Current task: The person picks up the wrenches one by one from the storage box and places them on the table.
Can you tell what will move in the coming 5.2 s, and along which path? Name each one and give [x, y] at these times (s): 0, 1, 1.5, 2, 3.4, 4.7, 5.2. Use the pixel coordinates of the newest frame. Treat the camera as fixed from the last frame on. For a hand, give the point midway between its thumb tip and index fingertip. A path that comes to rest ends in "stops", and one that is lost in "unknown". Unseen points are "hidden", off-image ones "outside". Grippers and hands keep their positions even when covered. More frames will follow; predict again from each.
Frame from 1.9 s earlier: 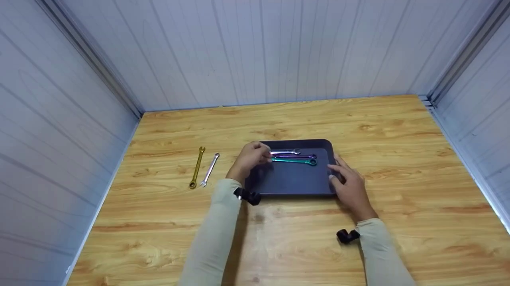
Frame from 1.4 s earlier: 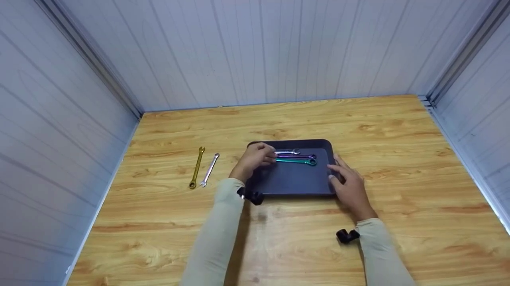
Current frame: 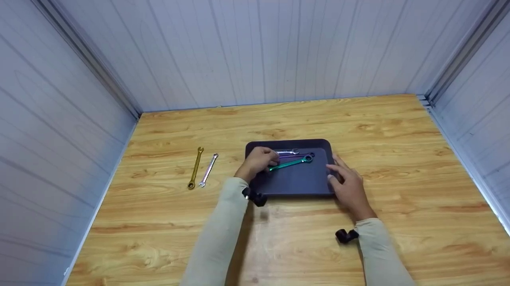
left hand: [276, 155] [281, 163] [285, 167] [288, 169] [284, 171] stops

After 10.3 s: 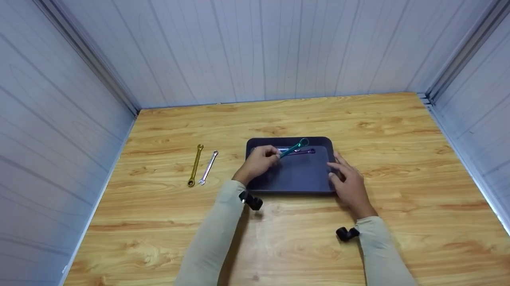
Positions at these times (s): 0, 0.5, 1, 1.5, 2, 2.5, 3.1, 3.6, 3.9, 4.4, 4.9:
green ratchet wrench: [284, 153] [283, 153] [281, 151] [278, 147] [276, 147] [274, 145] [274, 143] [271, 144] [267, 143] [261, 145] [254, 143]
left hand: [278, 155] [277, 154] [276, 152] [272, 148] [272, 146] [270, 146] [269, 145] [268, 145] [264, 145] [257, 146] [250, 145]

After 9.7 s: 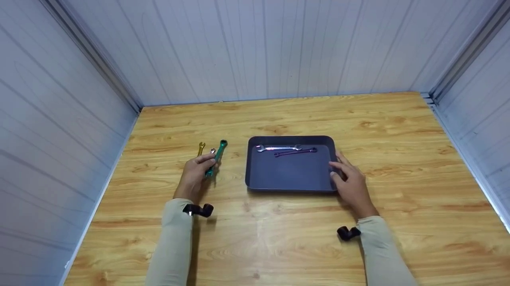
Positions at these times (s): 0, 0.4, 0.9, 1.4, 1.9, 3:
left hand: [212, 156] [211, 158] [210, 159] [206, 160] [201, 159] [207, 159]

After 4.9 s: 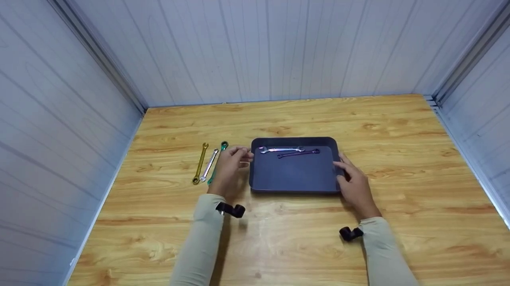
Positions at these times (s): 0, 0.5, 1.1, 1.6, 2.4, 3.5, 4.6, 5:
left hand: [246, 148] [254, 150] [264, 147] [271, 146] [276, 144] [286, 150] [298, 154] [298, 156]

